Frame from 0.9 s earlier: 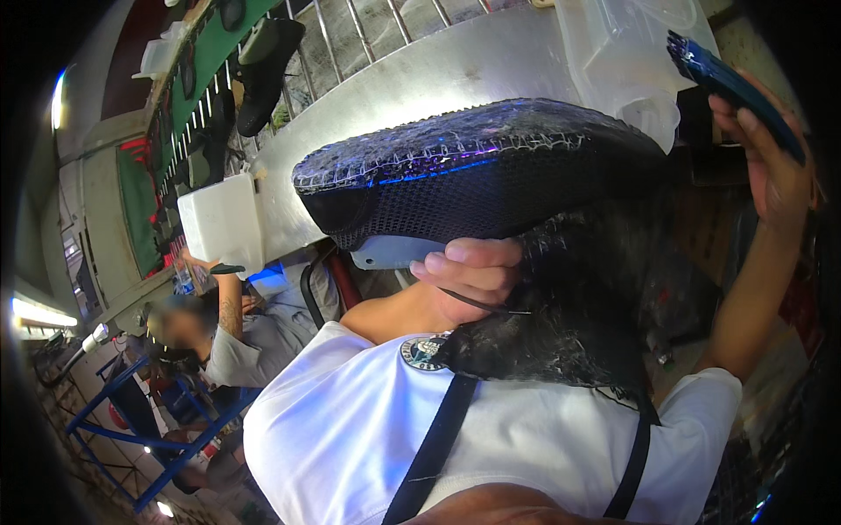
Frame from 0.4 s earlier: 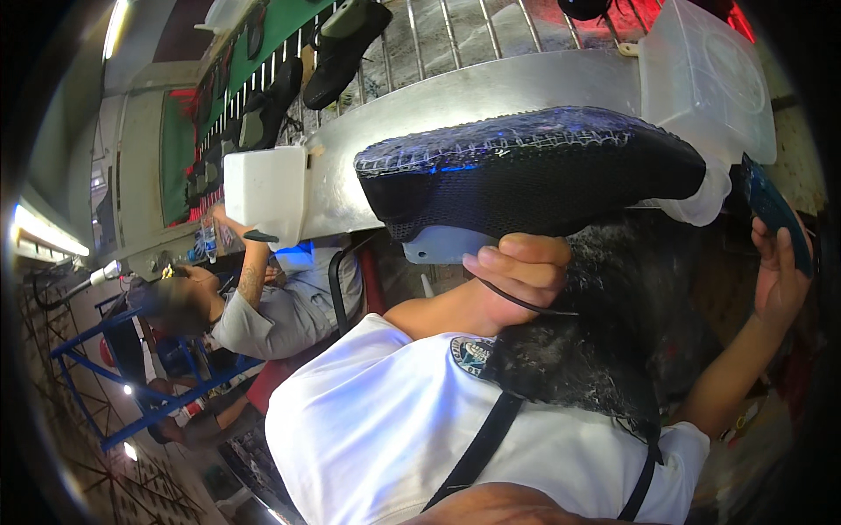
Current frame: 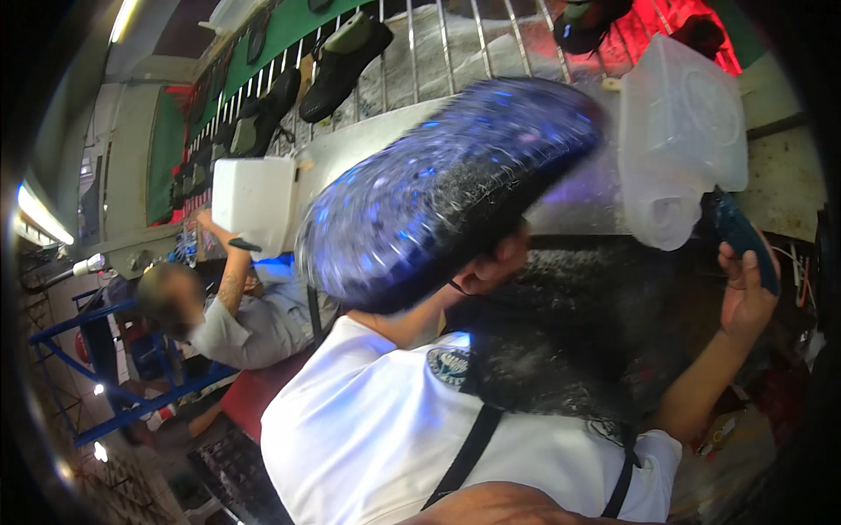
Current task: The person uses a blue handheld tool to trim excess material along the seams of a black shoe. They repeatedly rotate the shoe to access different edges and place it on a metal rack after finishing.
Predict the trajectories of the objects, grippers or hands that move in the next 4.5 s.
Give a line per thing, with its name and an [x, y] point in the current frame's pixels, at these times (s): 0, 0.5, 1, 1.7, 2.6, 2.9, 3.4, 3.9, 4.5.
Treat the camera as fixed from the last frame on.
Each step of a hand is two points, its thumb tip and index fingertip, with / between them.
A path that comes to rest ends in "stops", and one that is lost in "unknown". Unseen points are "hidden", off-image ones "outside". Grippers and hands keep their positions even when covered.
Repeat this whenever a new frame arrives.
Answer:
black mesh shoe on a last: [447, 194] [405, 10] [484, 14] [481, 26] [486, 21] stops
blue handheld tool: [742, 239] [736, 249] [732, 274] [729, 272] [733, 263] [750, 277] [774, 260] [795, 249] hidden
left hand: [489, 185]/[517, 216] [397, 43]/[398, 6] outside outside/[491, 3] [427, 9]/[425, 10] [458, 14]/[452, 0] [504, 83]/[488, 60] [541, 126]/[533, 116] [540, 128]/[535, 118]
right hand: [748, 252]/[748, 225] [741, 260]/[742, 232] [734, 291]/[740, 261] [729, 285]/[737, 257] [738, 280]/[741, 249] [752, 298]/[760, 267] [782, 282]/[783, 246] unknown

